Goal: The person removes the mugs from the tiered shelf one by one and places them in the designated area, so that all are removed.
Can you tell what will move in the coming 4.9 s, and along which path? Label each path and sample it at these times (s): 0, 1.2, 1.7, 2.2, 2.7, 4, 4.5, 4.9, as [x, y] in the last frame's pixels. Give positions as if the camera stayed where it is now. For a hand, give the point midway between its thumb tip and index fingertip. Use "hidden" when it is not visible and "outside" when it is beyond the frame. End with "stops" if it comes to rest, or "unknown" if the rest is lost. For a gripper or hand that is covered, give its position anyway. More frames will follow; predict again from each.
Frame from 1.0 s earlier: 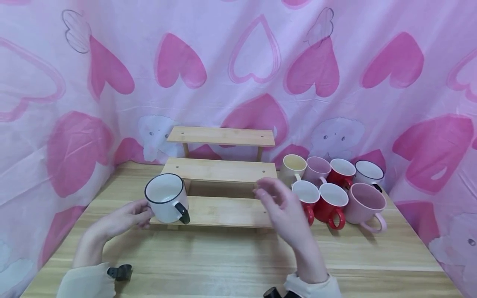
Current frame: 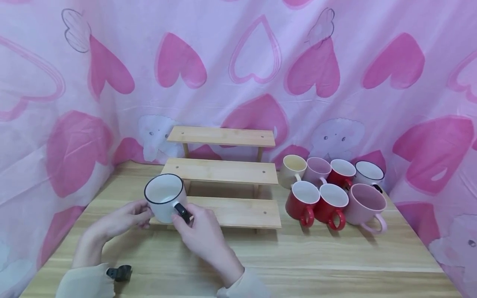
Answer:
white mug with black rim and handle: [165, 198] [179, 187] [206, 170] [245, 157] [294, 154] [406, 176] [415, 187] [412, 195]
right hand: [174, 222] [191, 203] [222, 190] [262, 176] [312, 173] [429, 197] [433, 209] unknown

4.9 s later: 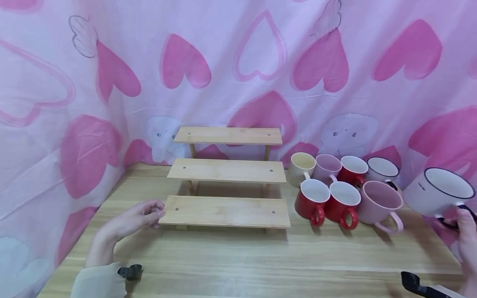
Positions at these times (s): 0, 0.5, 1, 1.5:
white mug with black rim and handle: [431, 192] [426, 205] [411, 209] [411, 208]

